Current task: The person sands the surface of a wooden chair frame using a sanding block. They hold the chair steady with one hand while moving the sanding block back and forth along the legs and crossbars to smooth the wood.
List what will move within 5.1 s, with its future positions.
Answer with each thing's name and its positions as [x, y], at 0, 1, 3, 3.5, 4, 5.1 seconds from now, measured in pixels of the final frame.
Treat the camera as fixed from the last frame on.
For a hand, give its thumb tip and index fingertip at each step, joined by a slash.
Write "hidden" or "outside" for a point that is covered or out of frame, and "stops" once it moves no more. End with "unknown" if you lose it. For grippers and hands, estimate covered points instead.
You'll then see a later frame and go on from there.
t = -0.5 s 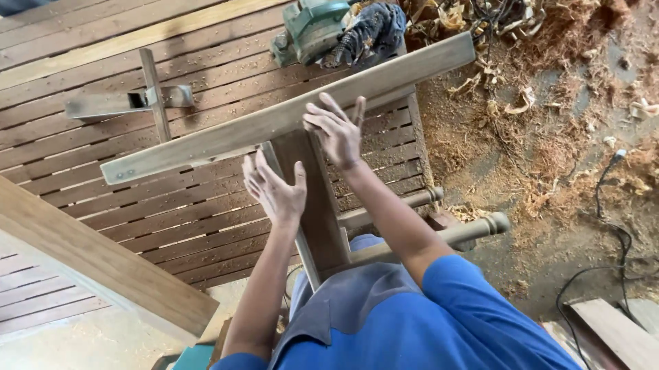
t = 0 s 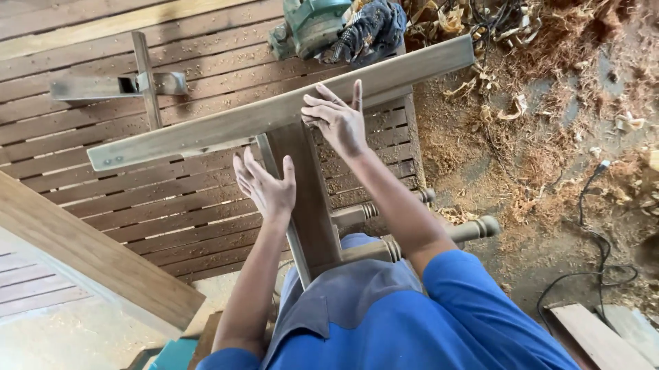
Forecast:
small sanding block: hidden hidden [465, 56] hidden hidden [434, 62]
left hand: [288, 158]/[247, 147] [285, 155]/[266, 158] [288, 152]/[269, 156] [277, 148]/[265, 156] [277, 149]/[268, 157] [282, 146]/[263, 152]
right hand: [300, 120]/[300, 110] [327, 102]/[337, 77] [436, 63]/[435, 49] [440, 64]/[436, 43] [297, 115]/[296, 94] [410, 70]/[420, 46]

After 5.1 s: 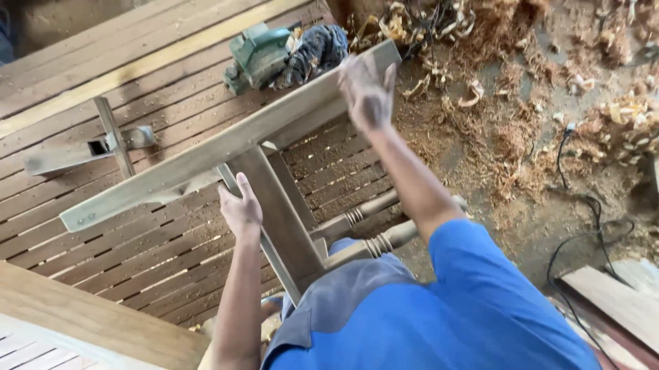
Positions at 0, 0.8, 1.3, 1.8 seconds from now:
small sanding block: [359, 74] [401, 51] [407, 57] [399, 50]
right hand: [340, 85]/[344, 63] [392, 37]/[398, 48] [394, 47]/[402, 57] [387, 43]/[396, 50]

